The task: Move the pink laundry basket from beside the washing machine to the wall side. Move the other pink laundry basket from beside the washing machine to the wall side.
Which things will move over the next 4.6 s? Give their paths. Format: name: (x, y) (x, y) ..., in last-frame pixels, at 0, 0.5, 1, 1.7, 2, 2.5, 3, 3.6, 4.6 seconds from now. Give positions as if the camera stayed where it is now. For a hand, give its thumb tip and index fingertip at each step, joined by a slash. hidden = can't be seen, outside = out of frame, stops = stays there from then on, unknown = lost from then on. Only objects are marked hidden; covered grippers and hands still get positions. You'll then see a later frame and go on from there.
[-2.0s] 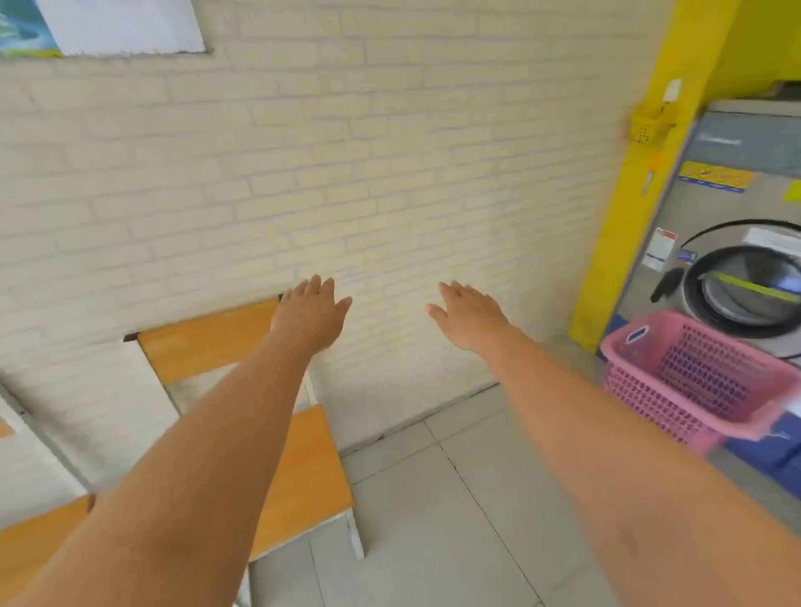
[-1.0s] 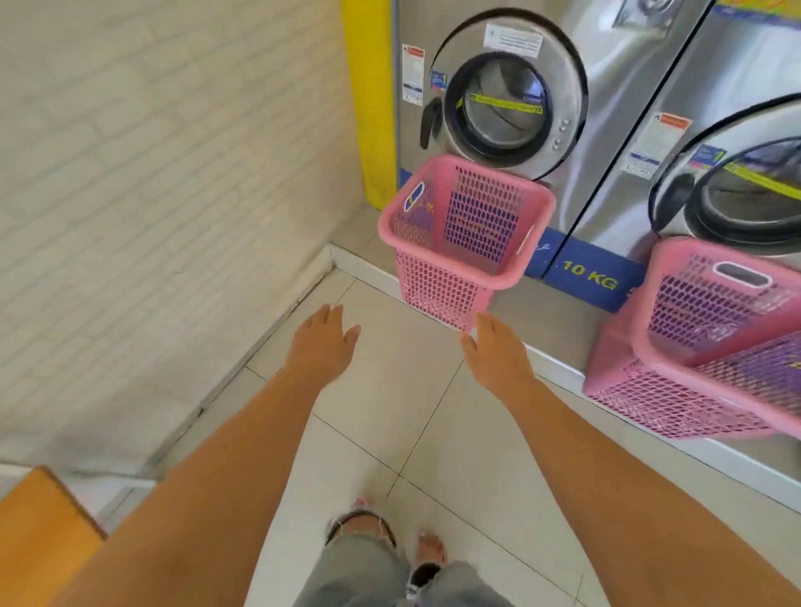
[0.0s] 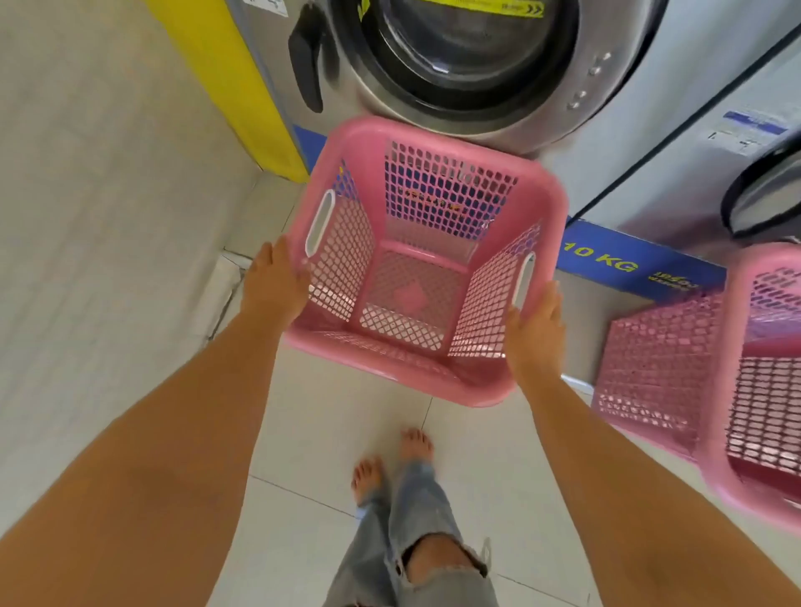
pink square laundry basket: (419, 265) (419, 270) (358, 349) (198, 520) (189, 535) (186, 527) (193, 511) (161, 527) (161, 527)
left hand: (305, 269)/(282, 241) (302, 246)/(291, 232) (196, 402)/(184, 390) outside outside outside outside outside outside/(543, 551)
right hand: (514, 309)/(552, 283) (527, 298)/(555, 256) (453, 344)/(457, 294) (138, 546)/(99, 517) (103, 563)/(62, 544) (101, 554)/(65, 539) (101, 552)/(64, 537) outside/(153, 571) outside/(792, 586)

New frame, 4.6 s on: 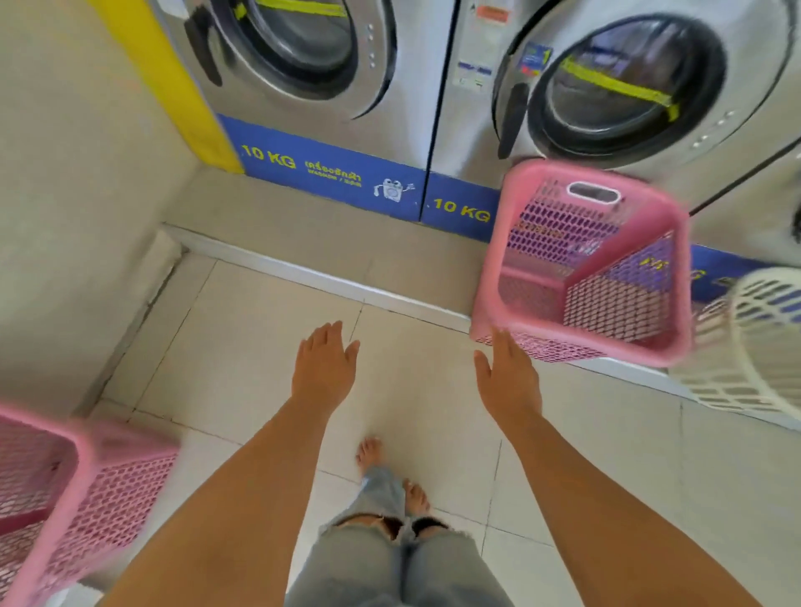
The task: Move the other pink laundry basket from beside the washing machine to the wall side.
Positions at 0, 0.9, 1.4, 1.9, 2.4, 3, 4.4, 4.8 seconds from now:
pink square laundry basket: (582, 265) (539, 289) (531, 295) (476, 323) (327, 353) outside (76, 485) (78, 482)
left hand: (353, 341)/(336, 321) (521, 254)/(501, 236) (501, 248)/(486, 230) (428, 296)/(412, 285) (183, 503)/(143, 495) outside outside outside
right hand: (480, 352)/(497, 328) (666, 288)/(689, 274) (672, 286)/(691, 251) (624, 298)/(631, 259) (451, 334)/(445, 283) (28, 468)/outside outside (29, 450)/(15, 420)

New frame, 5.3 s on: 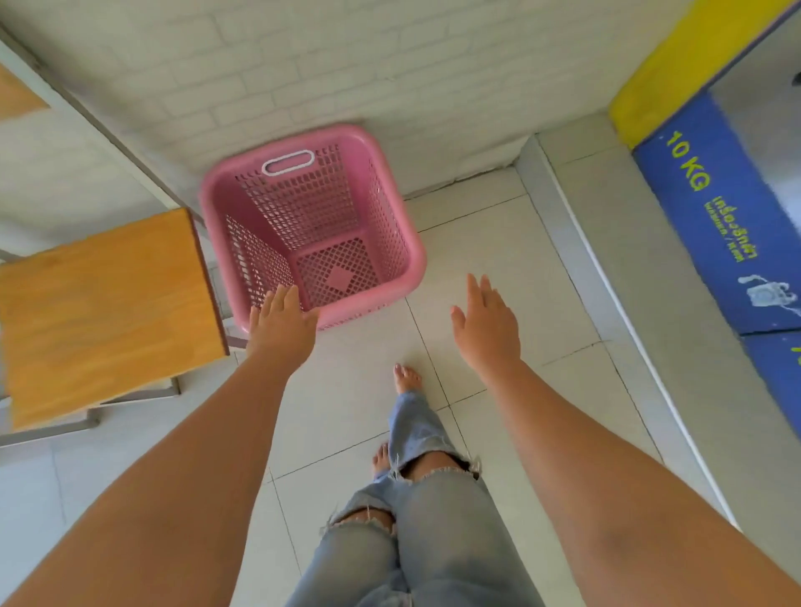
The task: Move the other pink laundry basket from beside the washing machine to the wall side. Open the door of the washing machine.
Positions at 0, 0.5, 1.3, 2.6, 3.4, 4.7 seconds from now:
left hand: (312, 306)/(290, 285) (515, 383)/(495, 353) outside outside outside outside
right hand: (456, 308)/(473, 277) (679, 501)/(705, 476) outside outside outside outside

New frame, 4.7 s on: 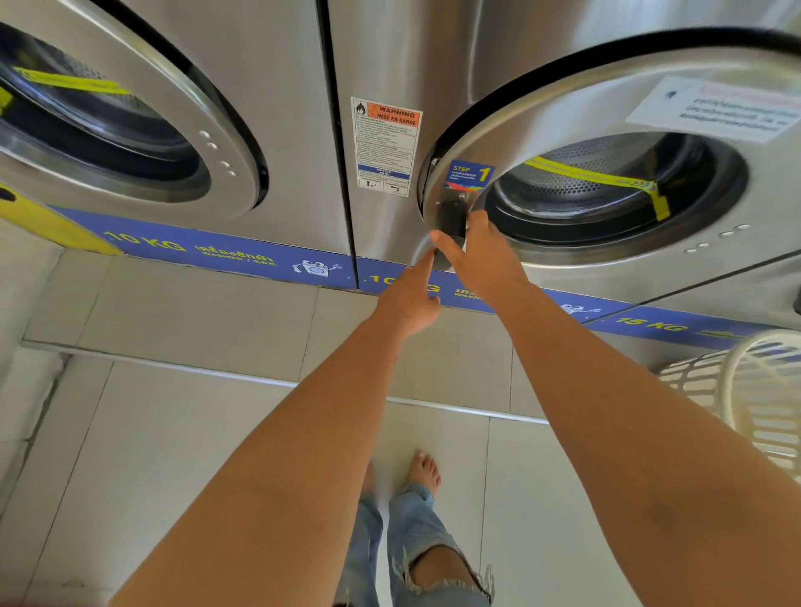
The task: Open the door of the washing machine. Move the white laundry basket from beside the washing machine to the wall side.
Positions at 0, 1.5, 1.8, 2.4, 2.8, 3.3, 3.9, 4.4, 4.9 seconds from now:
round steel washing machine door: (603, 179) (488, 166) stops
white round laundry basket: (745, 400) (745, 400) (745, 400) (741, 408) (703, 403) (697, 440) (579, 531) (406, 600) (249, 580)
left hand: (433, 295)/(435, 242) (776, 561)/(743, 510) outside/(778, 463) (783, 435)/(750, 413) (733, 402)/(703, 381) (729, 444)/(694, 428) outside outside outside
right hand: (433, 233)/(463, 229) outside outside outside outside outside (791, 567)/(789, 512) (523, 595)/(506, 535) (265, 549)/(255, 487)

